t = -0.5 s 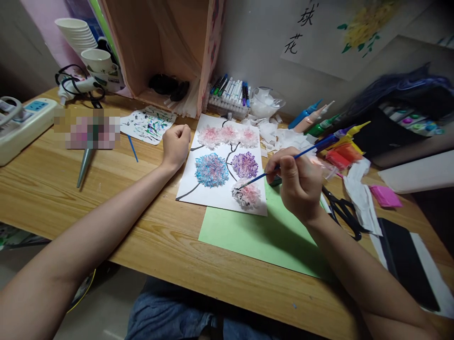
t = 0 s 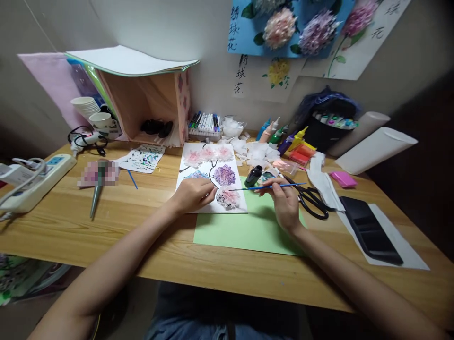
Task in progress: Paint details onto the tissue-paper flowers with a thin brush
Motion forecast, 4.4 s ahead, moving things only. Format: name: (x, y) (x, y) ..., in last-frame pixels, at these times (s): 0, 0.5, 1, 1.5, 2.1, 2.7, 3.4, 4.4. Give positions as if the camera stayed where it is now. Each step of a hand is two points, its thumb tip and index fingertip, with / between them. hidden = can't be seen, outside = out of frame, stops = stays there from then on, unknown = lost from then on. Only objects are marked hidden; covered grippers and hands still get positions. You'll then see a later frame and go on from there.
thin blue paintbrush: (264, 187) (265, 193) (262, 193) (262, 194) (262, 192) (266, 194) (307, 149) (275, 170)
right hand: (274, 184)/(265, 185) (266, 190)/(264, 190) (265, 191)/(262, 191) (264, 192)/(260, 193) (265, 191)/(262, 191) (265, 196)/(261, 194) (307, 144)/(294, 154) (281, 162)/(271, 171)

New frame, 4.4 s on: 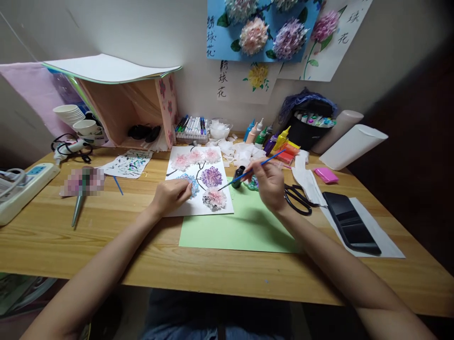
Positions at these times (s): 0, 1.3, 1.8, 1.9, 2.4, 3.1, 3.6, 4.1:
thin blue paintbrush: (251, 170) (281, 150) (277, 151) (278, 150) (248, 175) (240, 198) stops
right hand: (255, 163)/(248, 171) (288, 141)/(276, 152) (282, 142)/(272, 152) (283, 141)/(273, 152) (251, 169)/(240, 176) (237, 196)/(230, 199) (232, 200)/(224, 200) (235, 197)/(228, 199)

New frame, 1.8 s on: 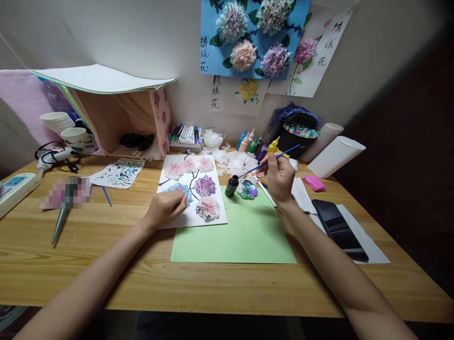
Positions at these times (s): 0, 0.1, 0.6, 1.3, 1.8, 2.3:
thin blue paintbrush: (268, 161) (269, 161) (241, 186) (234, 209) stops
right hand: (272, 153)/(264, 163) (274, 153)/(264, 163) (244, 180)/(233, 186) (231, 206)/(223, 209) (225, 211)/(218, 211) (229, 207)/(222, 210)

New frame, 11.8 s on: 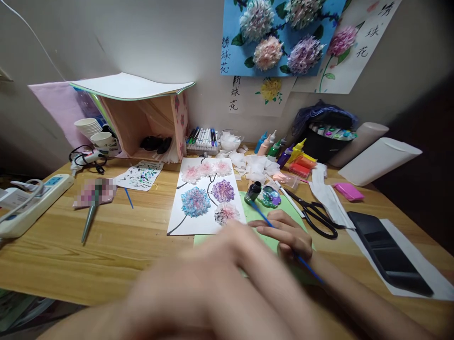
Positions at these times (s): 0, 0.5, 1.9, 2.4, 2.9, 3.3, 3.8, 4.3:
thin blue paintbrush: (278, 233) (258, 206) (264, 206) (300, 167) (295, 165) (293, 163) (299, 164) (306, 162)
left hand: (182, 271)/(203, 259) (170, 182)/(176, 184) unknown
right hand: (282, 247)/(256, 230) (252, 206)/(244, 207) (264, 203)/(254, 207) (295, 165)/(285, 177) (290, 163)/(279, 175) (291, 160)/(280, 172) (295, 160)/(282, 173) (305, 157)/(292, 169)

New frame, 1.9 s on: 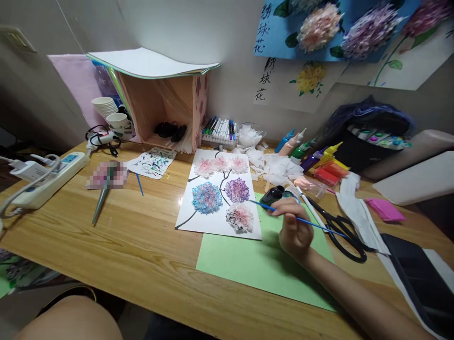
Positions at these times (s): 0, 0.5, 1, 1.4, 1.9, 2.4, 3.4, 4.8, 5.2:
thin blue paintbrush: (289, 215) (347, 176) (338, 172) (335, 170) (345, 172) (359, 172) (250, 191) (251, 187) (363, 149)
right hand: (291, 213)/(276, 215) (342, 173)/(322, 186) (332, 170)/(313, 181) (334, 166)/(313, 179) (342, 167)/(318, 180) (360, 166)/(334, 177) (245, 190)/(240, 201) (250, 184)/(244, 196) (360, 138)/(333, 157)

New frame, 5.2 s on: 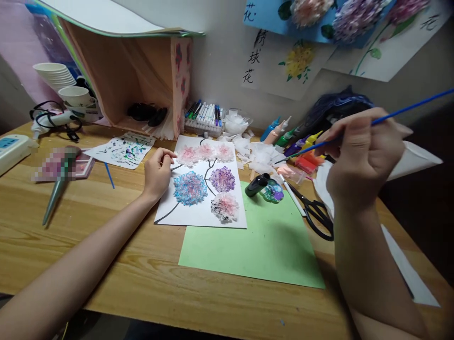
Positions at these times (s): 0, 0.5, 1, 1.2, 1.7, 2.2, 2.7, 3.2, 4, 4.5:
thin blue paintbrush: (358, 128) (302, 139) (302, 138) (301, 139) (335, 133) (242, 177) (239, 177) (237, 179) stops
right hand: (357, 115)/(325, 140) (296, 134)/(287, 154) (295, 133)/(286, 153) (292, 133)/(285, 152) (333, 121)/(306, 145) (237, 175)/(235, 192) (234, 174)/(233, 191) (230, 178)/(229, 195) (228, 182)/(228, 197) (227, 183)/(226, 194)

